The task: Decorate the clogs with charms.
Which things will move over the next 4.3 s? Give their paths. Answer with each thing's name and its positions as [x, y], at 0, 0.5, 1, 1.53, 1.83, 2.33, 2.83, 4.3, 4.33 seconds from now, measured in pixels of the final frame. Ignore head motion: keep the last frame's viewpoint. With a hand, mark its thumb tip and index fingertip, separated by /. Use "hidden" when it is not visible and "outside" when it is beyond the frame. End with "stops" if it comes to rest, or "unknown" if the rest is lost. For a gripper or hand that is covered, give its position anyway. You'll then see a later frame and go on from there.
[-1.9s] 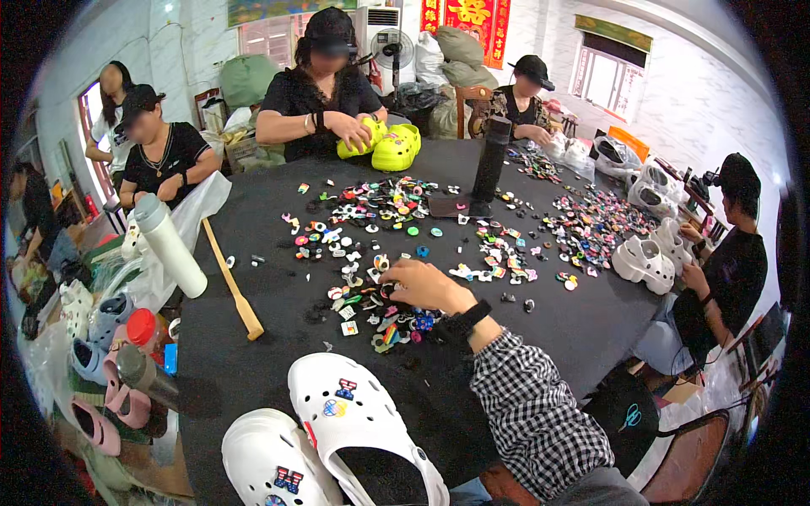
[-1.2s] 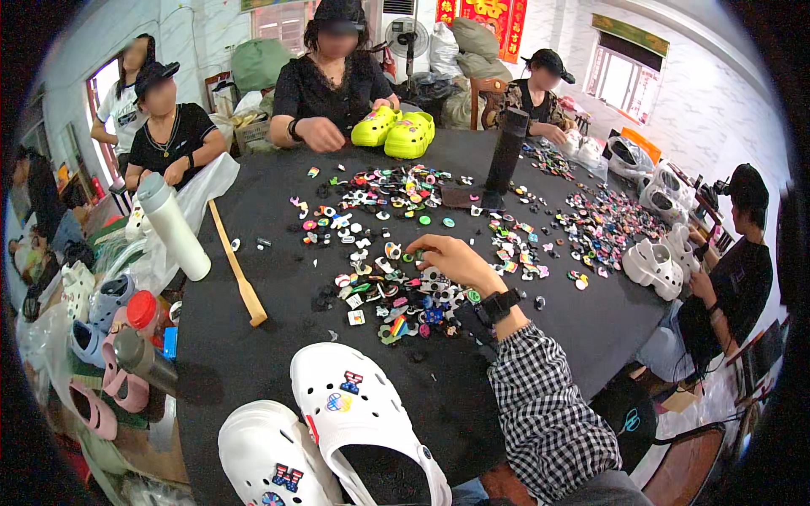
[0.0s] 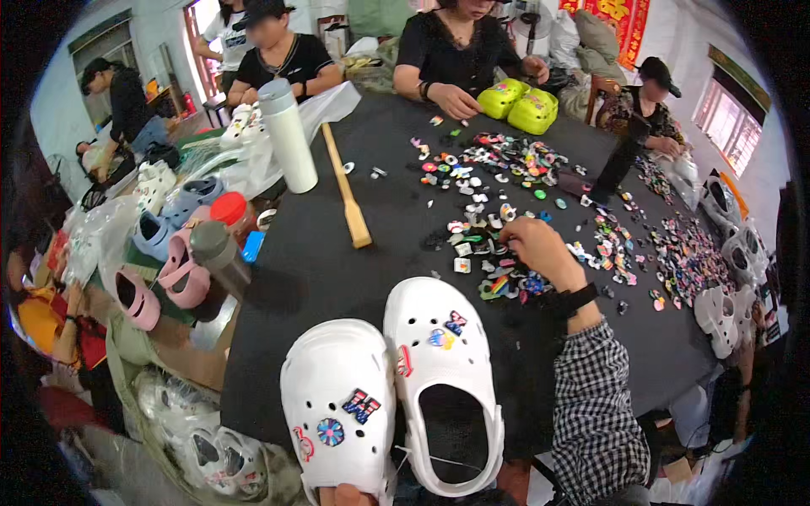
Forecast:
right hand: [512, 241]/[507, 237] [509, 247]/[505, 239] [521, 230]/[512, 223] [528, 222]/[523, 217] [533, 230]/[530, 219] [546, 238]/[540, 234] [533, 255]/[529, 241] stops

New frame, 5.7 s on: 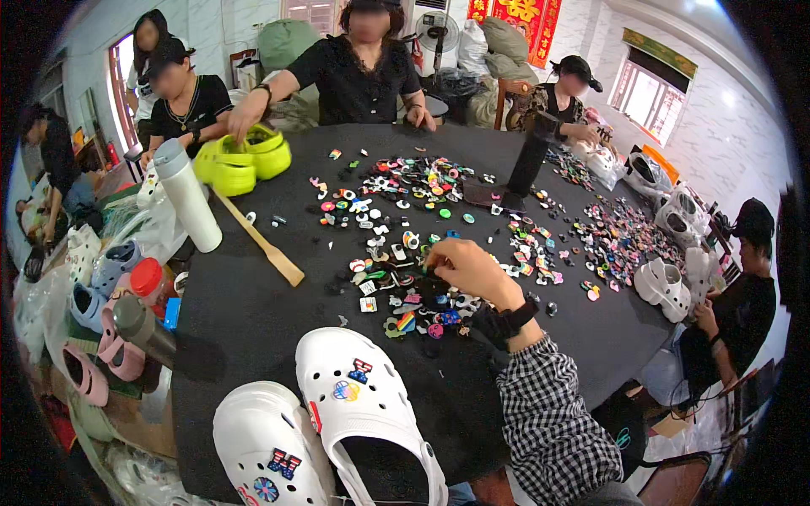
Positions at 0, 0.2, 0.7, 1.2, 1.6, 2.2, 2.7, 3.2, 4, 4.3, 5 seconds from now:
white clog with blue pinwheel charm: hidden hidden [293, 452] [292, 457] [277, 456] [268, 447] [264, 447] [277, 452] [319, 486] [336, 482] [326, 495]
pink handbag charm: hidden hidden hidden hidden hidden hidden hidden hidden [516, 439] outside outside
round pink charm: [435, 330] [435, 330] [435, 330] [435, 330] [435, 330] [433, 330] [524, 243] [433, 428] [478, 425] [478, 425] hidden
right hand: [439, 270]/[433, 264] [443, 268]/[434, 260] [423, 265]/[432, 255] [428, 244]/[433, 240] [454, 234]/[451, 239] [438, 328]/[431, 314] [509, 246]/[509, 239] [428, 439]/[421, 424] [515, 442]/[506, 430] outside outside

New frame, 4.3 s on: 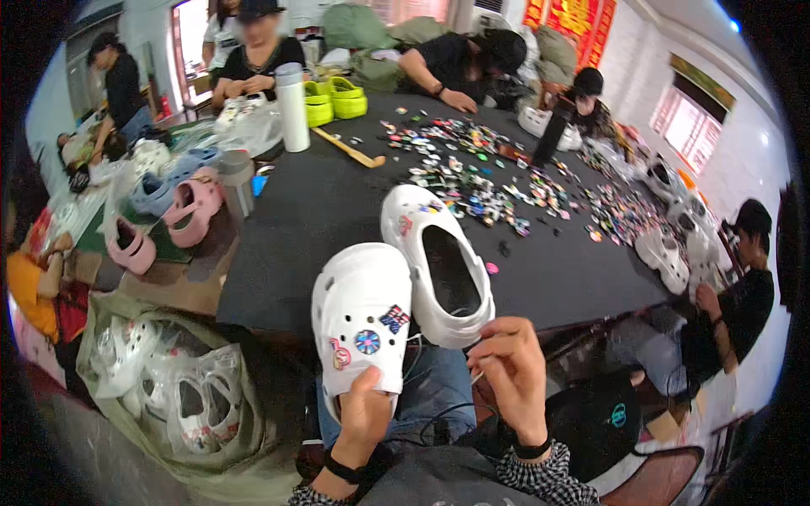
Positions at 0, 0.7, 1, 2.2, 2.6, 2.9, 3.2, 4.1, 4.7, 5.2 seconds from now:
white clog with blue pinwheel charm: [363, 323] [354, 326] [364, 332] [370, 343] [372, 343] [370, 340] [364, 338] [346, 349] [317, 332] [326, 332]
pink handbag charm: [477, 372] [406, 349] [390, 355] [385, 359] [391, 358] [380, 354] [371, 357] [363, 350] [315, 329] [341, 323]
left hand: [376, 373]/[363, 340] [390, 384]/[383, 360] [398, 384]/[394, 360] [406, 383]/[404, 363] [407, 386]/[406, 365] [402, 383]/[402, 365] [398, 381]/[397, 362] [407, 383]/[408, 362] [371, 374]/[366, 346] [369, 369]/[356, 330]
right hand: [480, 357]/[477, 349] [417, 360]/[417, 345] [402, 362]/[401, 346] [400, 366]/[396, 355] [400, 364]/[407, 358] [391, 364]/[395, 354] [383, 366]/[385, 356] [385, 344]/[338, 271] [337, 325]/[294, 262] [357, 324]/[332, 255]

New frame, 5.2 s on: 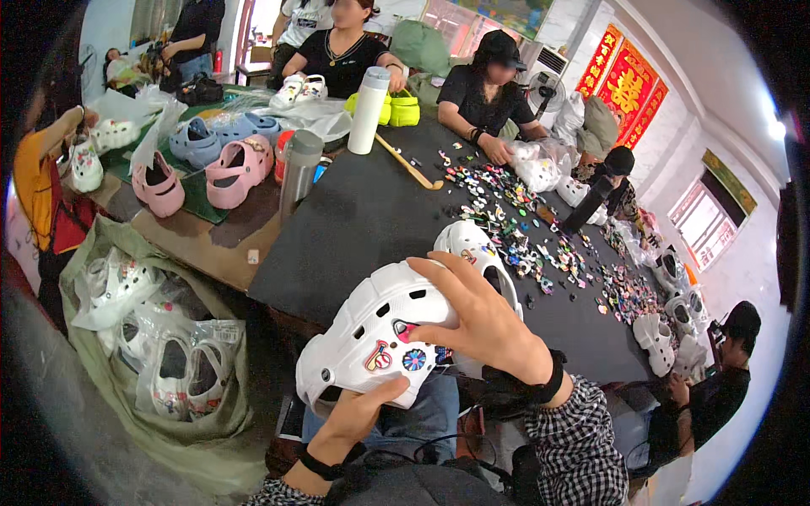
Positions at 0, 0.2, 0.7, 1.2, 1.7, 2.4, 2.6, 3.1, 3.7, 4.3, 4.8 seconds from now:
white clog with blue pinwheel charm: [377, 335] [377, 331] [390, 326] [386, 322] [380, 324] [380, 327] [379, 328] [368, 323] [384, 328] [362, 283] [348, 278]
white clog with letter Y charm: [476, 256] [476, 256] [476, 256] [476, 256] [476, 256] [476, 256] [476, 256] [476, 256] [476, 256] [480, 295] [491, 311]
pink handbag charm: [404, 330] [393, 325] [387, 313] [374, 308] [365, 309] [368, 312] [366, 312] [354, 308] [372, 307] [380, 244] [374, 223]
round pink charm: hidden hidden [526, 315] [526, 315] [526, 315] [526, 315] [522, 313] [525, 313] [557, 318] hidden hidden
left hand: [404, 379]/[396, 340] [398, 372]/[391, 340] [395, 366]/[392, 334] [384, 357]/[381, 327] [413, 386]/[403, 354] [411, 390]/[399, 368] [409, 389]/[398, 368] [387, 389]/[376, 369] [409, 384]/[401, 371] [390, 334]/[384, 316] [403, 334]/[402, 316]
right hand: [417, 335]/[416, 266] [438, 343]/[442, 275] [457, 371]/[457, 323] [448, 369]/[451, 326] [454, 379]/[443, 365] [527, 316]/[527, 306] [516, 318]/[518, 308] [516, 318]/[518, 312] [548, 321]/[543, 317] [486, 351]/[494, 341] [428, 391]/[441, 380]

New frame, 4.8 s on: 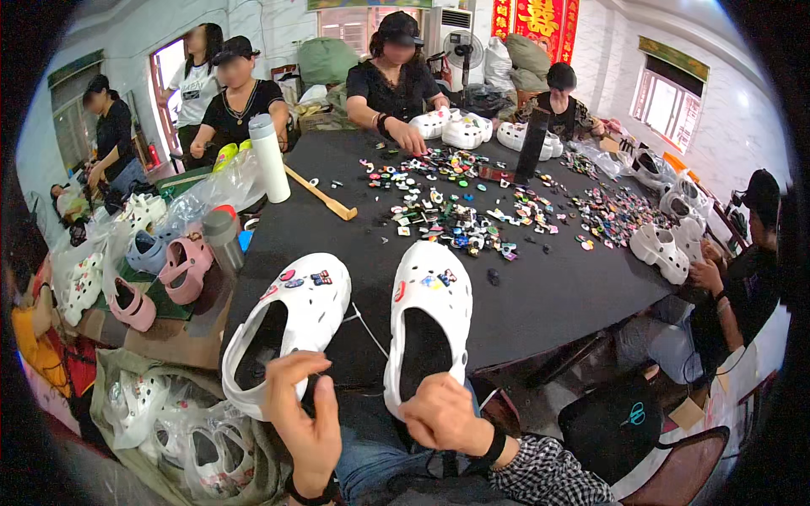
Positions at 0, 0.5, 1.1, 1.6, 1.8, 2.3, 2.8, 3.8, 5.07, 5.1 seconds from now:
white clog with letter Y charm: [428, 319] [427, 318] [421, 326] [431, 350] [423, 359] [425, 359] [431, 360] [417, 371] [429, 357] [428, 356]
round pink charm: hidden hidden [491, 397] [450, 356] [426, 359] [397, 365] [386, 366] hidden [425, 328] [424, 329]
left hand: [326, 381]/[320, 365] [421, 405]/[405, 349] [396, 356]/[429, 331] [440, 400]/[441, 375] [440, 404]/[437, 376] [455, 398]/[460, 384] [464, 398]/[467, 379] [459, 383]/[456, 358] [438, 397]/[434, 376] [436, 397]/[432, 377]
right hand: [399, 415]/[400, 404] [401, 442]/[400, 431] [464, 435]/[460, 430] [470, 358]/[472, 346] [453, 361]/[456, 346] [446, 365]/[451, 349] [439, 368]/[442, 354] [453, 365]/[426, 315] [426, 337]/[403, 298] [424, 335]/[402, 297]

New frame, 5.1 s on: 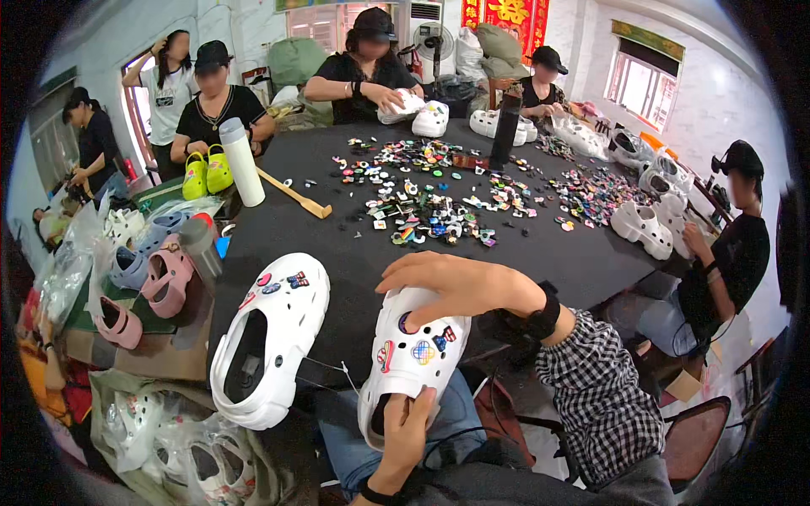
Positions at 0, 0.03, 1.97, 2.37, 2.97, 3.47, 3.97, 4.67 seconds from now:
white clog with letter Y charm: [415, 352] [414, 351] [391, 327] [381, 325] [391, 328] [385, 335] stops
round pink charm: [406, 323] [405, 323] [362, 298] [341, 299] [361, 301] [350, 313] stops
left hand: [428, 391]/[423, 370] [427, 392]/[421, 371] [394, 365]/[383, 335] [375, 364]/[360, 337] [394, 366]/[378, 339] [388, 379]/[368, 352] [377, 384]/[360, 355] [381, 381]/[365, 355]
right hand: [410, 331]/[384, 293] [408, 329]/[382, 292] [447, 335]/[440, 307] [491, 234]/[483, 228] [451, 244]/[452, 232] [452, 244]/[454, 232] [459, 239]/[457, 231] [463, 218]/[457, 212]

